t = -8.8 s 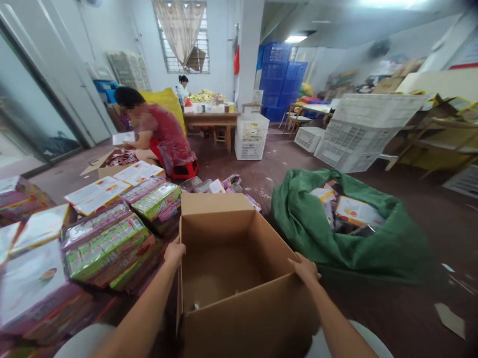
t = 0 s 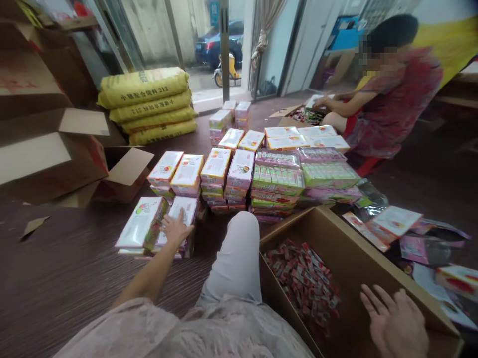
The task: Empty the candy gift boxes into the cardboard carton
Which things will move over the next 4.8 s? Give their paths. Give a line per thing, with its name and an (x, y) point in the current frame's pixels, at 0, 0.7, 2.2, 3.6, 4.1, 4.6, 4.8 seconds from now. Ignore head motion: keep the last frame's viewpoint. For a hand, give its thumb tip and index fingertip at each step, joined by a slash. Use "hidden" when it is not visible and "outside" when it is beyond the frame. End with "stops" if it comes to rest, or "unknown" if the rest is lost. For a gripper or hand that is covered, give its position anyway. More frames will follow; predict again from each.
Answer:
purple passion fruit candy gift box: (179, 221) (312, 269) (354, 279) (396, 267) (341, 276) (359, 280) (366, 282)
left hand: (192, 224)/(179, 211) (301, 264)/(321, 233) (335, 237)/(340, 255) (350, 208)/(353, 205) (305, 217)/(302, 222) (288, 232)/(285, 236) (307, 248)/(306, 247)
right hand: (391, 288)/(392, 295) (303, 262)/(309, 257) (422, 298)/(387, 295) unknown

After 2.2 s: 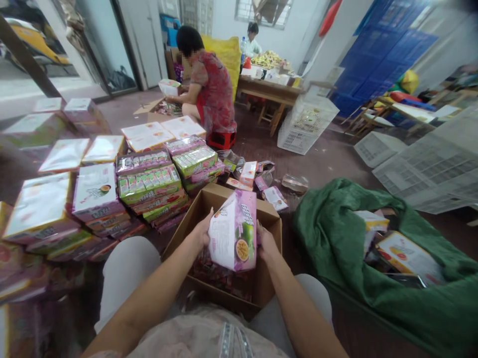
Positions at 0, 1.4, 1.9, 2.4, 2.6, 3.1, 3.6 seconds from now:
purple passion fruit candy gift box: (234, 231) (239, 211) (230, 233) (239, 227) (241, 226) (240, 221) (258, 184)
left hand: (217, 208)/(226, 218) (202, 186)/(209, 181) (188, 207)/(195, 210) (183, 229)/(184, 233) (197, 234)/(198, 233) (201, 247)/(201, 242) (6, 348)/outside

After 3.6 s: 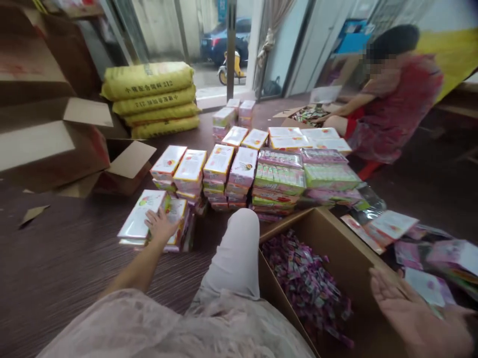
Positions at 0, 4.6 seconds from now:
left hand: (181, 217)/(162, 210) (189, 222)/(172, 214)

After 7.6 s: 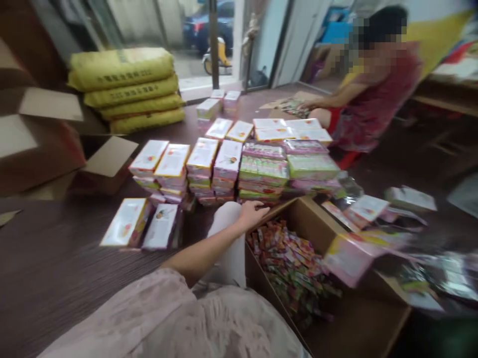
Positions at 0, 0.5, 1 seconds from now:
purple passion fruit candy gift box: (161, 227) (160, 223) (174, 219)

